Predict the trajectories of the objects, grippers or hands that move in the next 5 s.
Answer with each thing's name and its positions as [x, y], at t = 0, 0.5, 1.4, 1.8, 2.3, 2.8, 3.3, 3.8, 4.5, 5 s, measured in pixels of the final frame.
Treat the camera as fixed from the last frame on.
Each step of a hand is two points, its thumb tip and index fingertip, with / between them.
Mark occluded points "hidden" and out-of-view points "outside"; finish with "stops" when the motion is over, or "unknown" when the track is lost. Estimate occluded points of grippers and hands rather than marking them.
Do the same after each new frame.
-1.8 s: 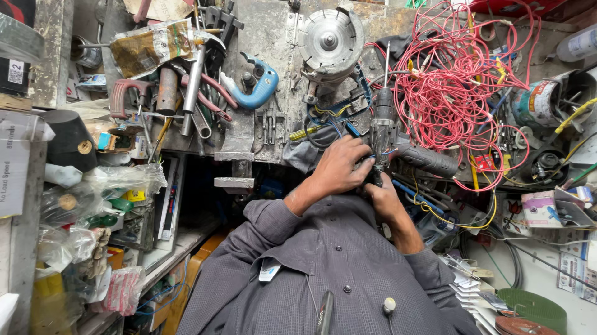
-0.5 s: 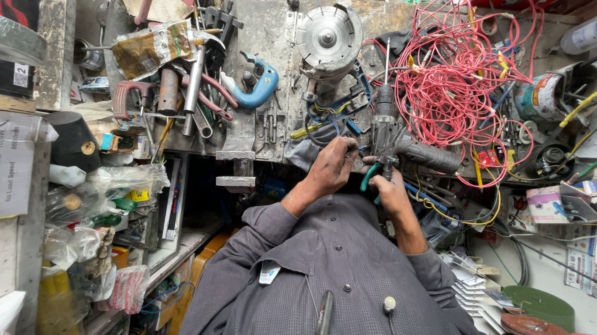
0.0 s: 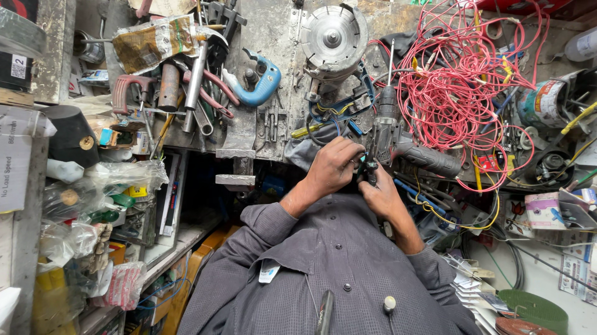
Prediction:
green-handled snips: [366, 164] [367, 161] [401, 154] [389, 161] [368, 165] [375, 167] [407, 152] [429, 128] [434, 131] [434, 131]
left hand: [355, 159]/[361, 150] [353, 162]/[359, 152] [362, 151]/[348, 147] [353, 152]/[357, 143] [362, 156]/[364, 147] [369, 170]/[360, 156] [366, 152]/[344, 152] [356, 149]/[355, 142] [349, 159]/[354, 153] [342, 161]/[343, 158]
right hand: [364, 182]/[360, 166] [363, 180]/[363, 161] [382, 171]/[382, 157] [375, 177]/[371, 163] [363, 182]/[359, 170] [367, 177]/[365, 169] [386, 162]/[390, 149] [422, 132]/[447, 118] [366, 157]/[370, 154] [364, 158]/[360, 169]

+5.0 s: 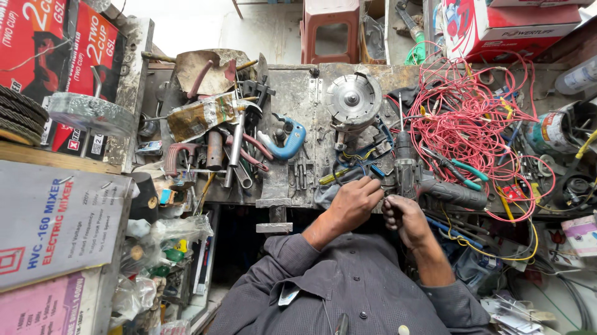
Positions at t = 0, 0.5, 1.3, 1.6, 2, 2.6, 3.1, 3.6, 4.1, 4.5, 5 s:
small dark wired switch: [384, 195] [382, 196] [401, 186] [393, 186] [388, 188] [384, 183] [383, 183] [365, 169] [373, 166] [377, 171] [378, 170]
left hand: [374, 201]/[374, 198] [370, 200]/[372, 196] [391, 188]/[393, 185] [384, 192]/[388, 190] [378, 191]/[382, 185] [372, 184]/[375, 179] [375, 185]/[376, 180] [366, 171]/[364, 167] [369, 171]/[367, 165] [372, 173]/[371, 167] [373, 174]/[371, 167]
right hand: [392, 198]/[389, 208] [387, 202]/[390, 198] [407, 186]/[408, 185] [399, 182]/[403, 199] [393, 185]/[396, 182] [403, 176]/[395, 195] [391, 183]/[393, 182] [393, 159]/[396, 152] [385, 167]/[385, 160] [386, 173]/[388, 168] [387, 170]/[388, 166]

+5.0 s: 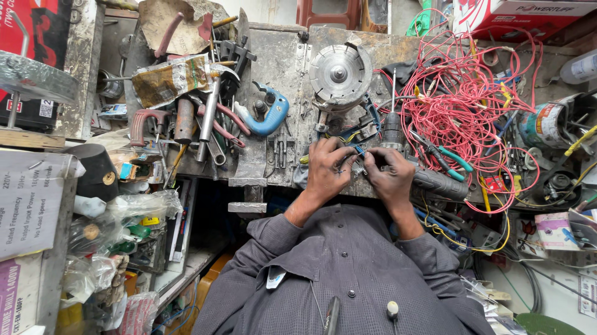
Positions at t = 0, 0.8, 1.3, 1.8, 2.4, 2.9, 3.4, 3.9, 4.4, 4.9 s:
right hand: [369, 156]/[372, 152] [373, 162]/[368, 158] [369, 161]/[368, 158] [370, 157]/[370, 154] [368, 130]/[384, 119] [368, 130]/[369, 124] [369, 131]/[370, 125] [369, 132]/[369, 126] [404, 160]/[403, 145] [403, 179]/[407, 144]

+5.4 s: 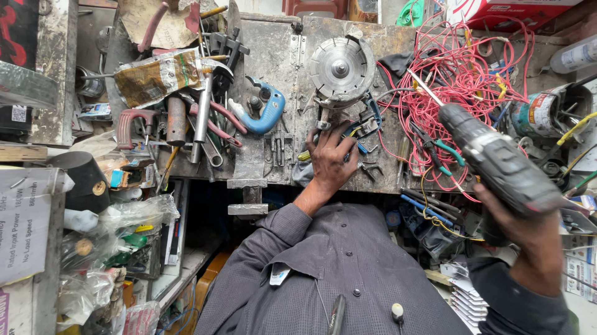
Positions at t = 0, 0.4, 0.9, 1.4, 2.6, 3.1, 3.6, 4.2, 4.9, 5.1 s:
grey cordless drill: [494, 160] [491, 199] [478, 191] [480, 190] [477, 194] [480, 192] [468, 157] [458, 134] [474, 149] [515, 172]
right hand: [473, 187]/[493, 165] [480, 222]/[487, 204] [485, 236]/[486, 218] [492, 235]/[490, 213] [491, 236]/[486, 213] [496, 227]/[489, 197] [489, 179]/[475, 144] [467, 175]/[460, 119] [483, 185]/[467, 135] [491, 190]/[507, 137]

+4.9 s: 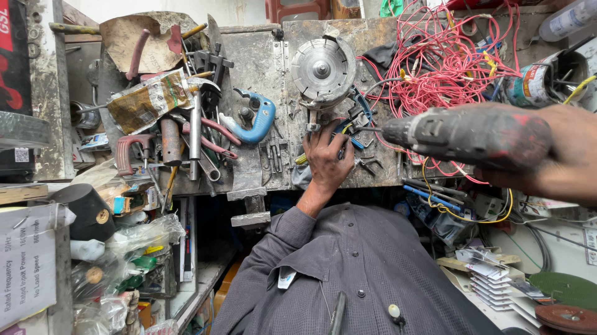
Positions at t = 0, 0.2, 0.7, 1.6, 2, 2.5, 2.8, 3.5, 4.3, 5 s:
grey cordless drill: [460, 134] [507, 151] [449, 113] [444, 122] stops
small dark wired switch: hidden hidden [343, 152] [367, 162] [365, 164] [364, 171] [363, 163] [366, 163] [365, 161] [367, 158]
left hand: [349, 142]/[346, 140] [355, 147]/[346, 140] [347, 157]/[345, 145] [363, 168]/[365, 162] [355, 171]/[361, 164] [362, 174]/[360, 171] [357, 170]/[358, 163] [357, 166]/[360, 160] [358, 165]/[359, 160] [360, 166]/[367, 158]
right hand: [476, 168]/[452, 120] [486, 172]/[495, 117] [437, 139]/[467, 102] [379, 169]/[377, 159] [372, 169]/[374, 165] [368, 170]/[366, 179] [377, 169]/[376, 170] [376, 166]/[375, 160] [374, 168]/[378, 159] [371, 157]/[378, 154]

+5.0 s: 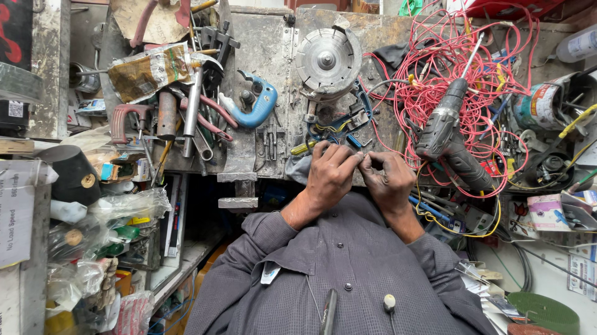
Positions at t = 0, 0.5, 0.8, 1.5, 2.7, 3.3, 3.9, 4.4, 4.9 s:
grey cordless drill: [443, 129] [443, 129] [443, 129] [443, 129] [443, 129] [442, 125] [528, 183] [490, 172] [486, 171]
left hand: [353, 163]/[360, 156] [346, 161]/[355, 150] [345, 162]/[354, 151] [349, 138]/[346, 132] [350, 134]/[346, 128] stops
right hand: [365, 155]/[372, 153] [370, 155]/[363, 152] [366, 156]/[362, 153] [369, 132]/[373, 123] [376, 136]/[381, 115] [434, 151]/[465, 117] [510, 190]/[514, 167] [498, 190]/[502, 161] [495, 189]/[501, 154]

